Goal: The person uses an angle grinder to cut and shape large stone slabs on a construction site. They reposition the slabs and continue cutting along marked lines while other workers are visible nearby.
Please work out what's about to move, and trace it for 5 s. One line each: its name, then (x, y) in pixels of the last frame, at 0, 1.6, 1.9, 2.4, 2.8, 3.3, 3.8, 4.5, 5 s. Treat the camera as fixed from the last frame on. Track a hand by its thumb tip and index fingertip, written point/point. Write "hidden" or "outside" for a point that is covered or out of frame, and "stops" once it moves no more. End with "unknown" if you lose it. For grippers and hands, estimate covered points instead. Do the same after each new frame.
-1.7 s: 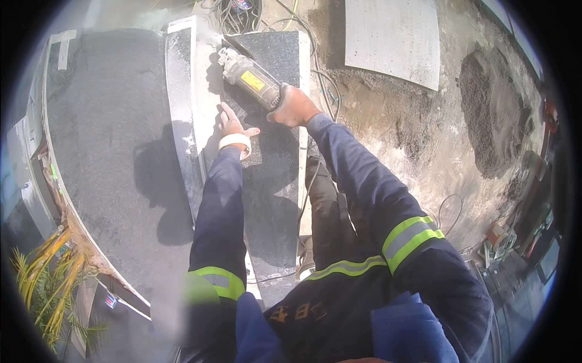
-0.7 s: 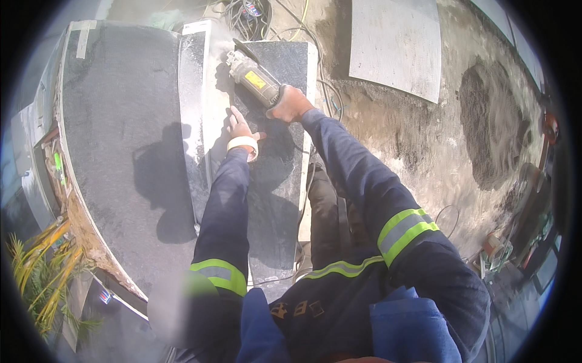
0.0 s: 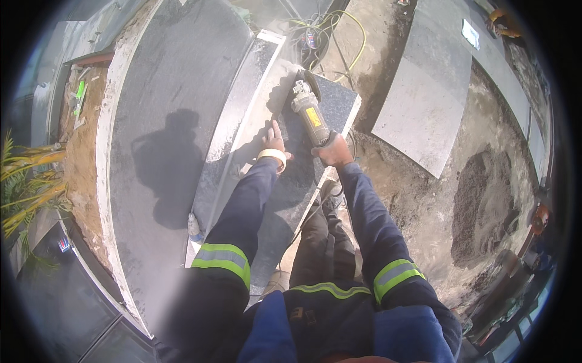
grey angle grinder with yellow label: (310, 111) (309, 114) (310, 114) (310, 119) (310, 120) (308, 114) (308, 113) (312, 123) (311, 119)

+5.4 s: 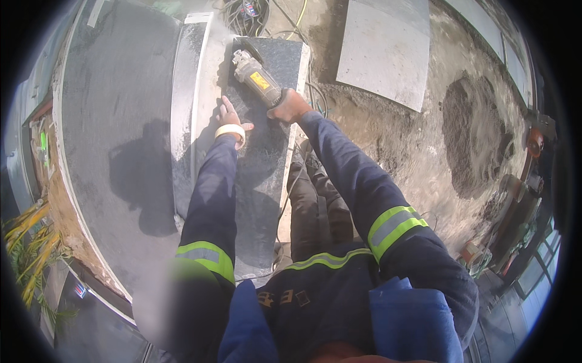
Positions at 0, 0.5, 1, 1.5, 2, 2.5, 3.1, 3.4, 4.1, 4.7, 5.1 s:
grey angle grinder with yellow label: (256, 78) (260, 77) (266, 81) (270, 85) (268, 86) (267, 92) (271, 90) (264, 81) (269, 91) (270, 95) (263, 87)
right hand: (271, 115)/(281, 103) (272, 115)/(283, 103) (283, 118)/(286, 109) (287, 117)/(288, 112) (282, 123)/(291, 110) (280, 130)/(290, 117) (287, 125)/(294, 112) (282, 116)/(286, 105) (284, 127)/(295, 115) (281, 131)/(290, 117) (277, 125)/(285, 113)

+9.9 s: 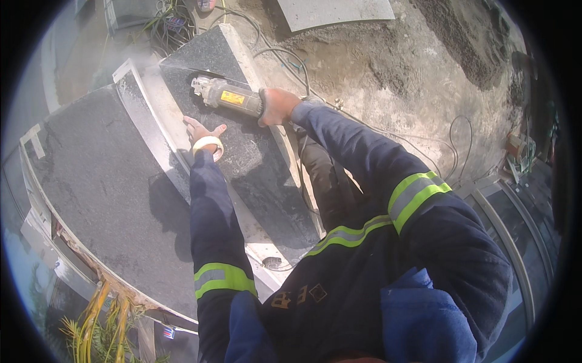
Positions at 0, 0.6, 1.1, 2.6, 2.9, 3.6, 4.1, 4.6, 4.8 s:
grey angle grinder with yellow label: (228, 96) (234, 98) (231, 97) (234, 99) (237, 99) (241, 100) (239, 100) (239, 100) (244, 103)
right hand: (262, 123)/(265, 107) (268, 125)/(270, 106) (265, 124)/(267, 106) (268, 126)/(270, 108) (271, 127)/(272, 110) (273, 127)/(274, 111) (273, 127)/(275, 112) (274, 127)/(275, 111) (278, 129)/(279, 114)

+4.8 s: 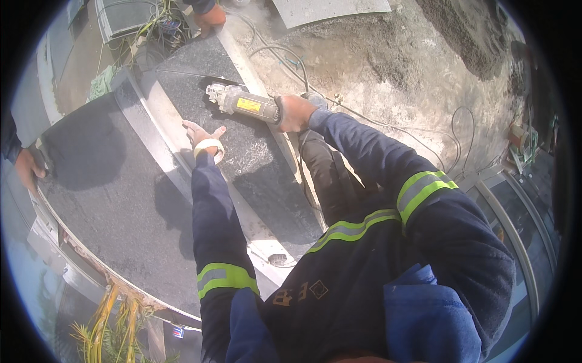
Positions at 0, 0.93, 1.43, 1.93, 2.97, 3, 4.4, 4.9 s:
grey angle grinder with yellow label: (244, 103) (245, 102) (250, 104) (246, 103) (250, 112) (251, 116) (284, 307) (277, 275)
left hand: (224, 130)/(182, 123) (224, 130)/(183, 122) (224, 130)/(182, 122) (223, 130)/(182, 122) (227, 136)/(193, 134) (237, 138)/(207, 137) (286, 310)/(279, 304) (304, 247)/(301, 236)
right hand: (279, 128)/(279, 113) (280, 126)/(281, 112) (285, 129)/(284, 112) (282, 128)/(283, 112) (289, 140)/(289, 122) (294, 145)/(294, 124) (313, 292)/(292, 291) (297, 268)/(280, 261)

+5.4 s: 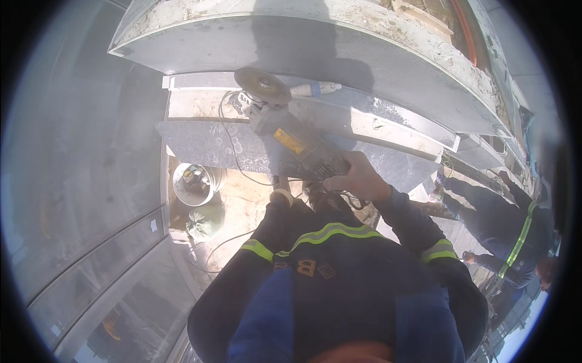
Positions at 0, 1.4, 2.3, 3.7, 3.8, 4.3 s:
grey angle grinder with yellow label: (289, 134) outside (265, 65) (142, 24) (140, 25) (182, 10)
left hand: (294, 194)/(291, 188) (337, 136)/(342, 148) (227, 60)/(276, 50) (149, 18)/(173, 3) (148, 18)/(171, 2) (192, 2)/outside
right hand: (324, 184)/(321, 168) (430, 48)/(418, 38) (289, 131)/(292, 113) (147, 36)/(161, 28) (145, 34)/(158, 27) (176, 25)/(192, 23)

